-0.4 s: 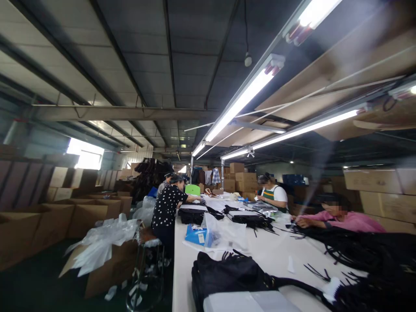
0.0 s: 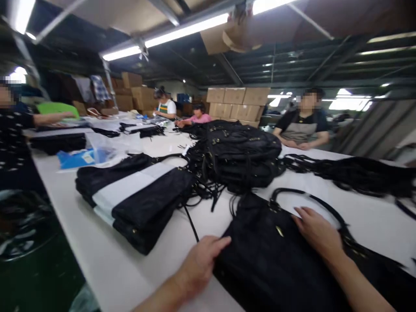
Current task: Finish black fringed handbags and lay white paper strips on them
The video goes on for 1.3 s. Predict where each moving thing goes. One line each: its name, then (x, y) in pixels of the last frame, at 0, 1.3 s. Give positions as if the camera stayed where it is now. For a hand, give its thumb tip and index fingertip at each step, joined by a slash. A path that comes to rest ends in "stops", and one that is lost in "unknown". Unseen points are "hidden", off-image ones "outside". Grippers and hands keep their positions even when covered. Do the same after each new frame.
black fringed handbag: (289, 264) (327, 309)
left hand: (216, 261)/(233, 242) outside
right hand: (290, 211)/(291, 206) outside

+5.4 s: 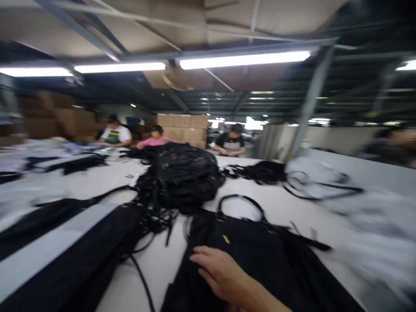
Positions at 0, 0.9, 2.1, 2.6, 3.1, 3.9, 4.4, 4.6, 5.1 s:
black fringed handbag: (250, 269) (259, 286) (253, 278) (255, 279) (253, 279) (271, 276) (284, 274) (289, 269) (290, 267)
left hand: (233, 307)/(238, 282) outside outside outside outside unknown
right hand: (199, 271)/(188, 262) outside outside outside unknown

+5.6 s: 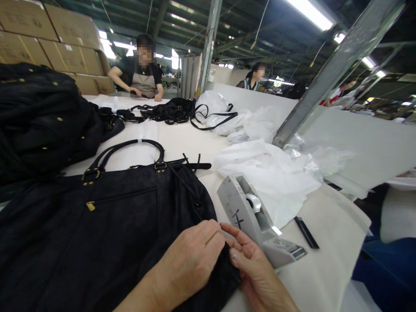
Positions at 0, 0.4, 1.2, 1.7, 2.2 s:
black fringed handbag: (117, 236) (117, 236) (116, 238) (105, 245) outside
left hand: (224, 245)/(223, 259) (213, 241)/(218, 256) (215, 241)/(219, 255) (214, 222)/(205, 229) outside
right hand: (229, 253)/(221, 226) (229, 253)/(221, 225) (227, 258)/(221, 227) (235, 251)/(223, 230) (179, 297)/(186, 259)

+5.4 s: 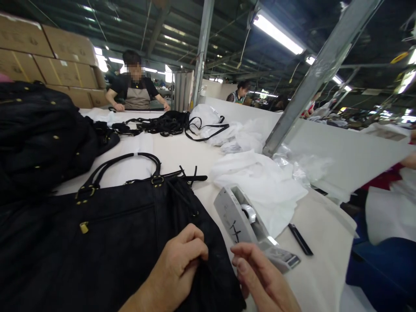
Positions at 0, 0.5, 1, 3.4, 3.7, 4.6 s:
black fringed handbag: (117, 251) (121, 243) (119, 244) outside outside outside
left hand: (192, 256)/(204, 267) (198, 255)/(198, 261) (198, 256)/(203, 261) unknown

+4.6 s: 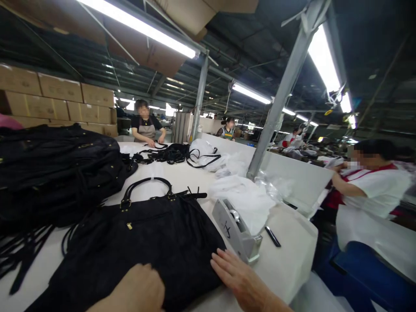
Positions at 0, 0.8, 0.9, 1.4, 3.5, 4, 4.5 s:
black fringed handbag: (143, 251) (154, 232) (154, 229) (153, 227) (142, 236) stops
left hand: (162, 305)/(168, 290) (206, 239)/(216, 236) (202, 229)/(210, 225) (208, 232)/(216, 236) (204, 234)/(205, 224) (204, 237)/(213, 226) (210, 244)/(221, 242)
right hand: (230, 277)/(209, 265) (219, 236)/(215, 233) (221, 234)/(216, 234) (208, 239)/(201, 236) (207, 240)/(206, 239) unknown

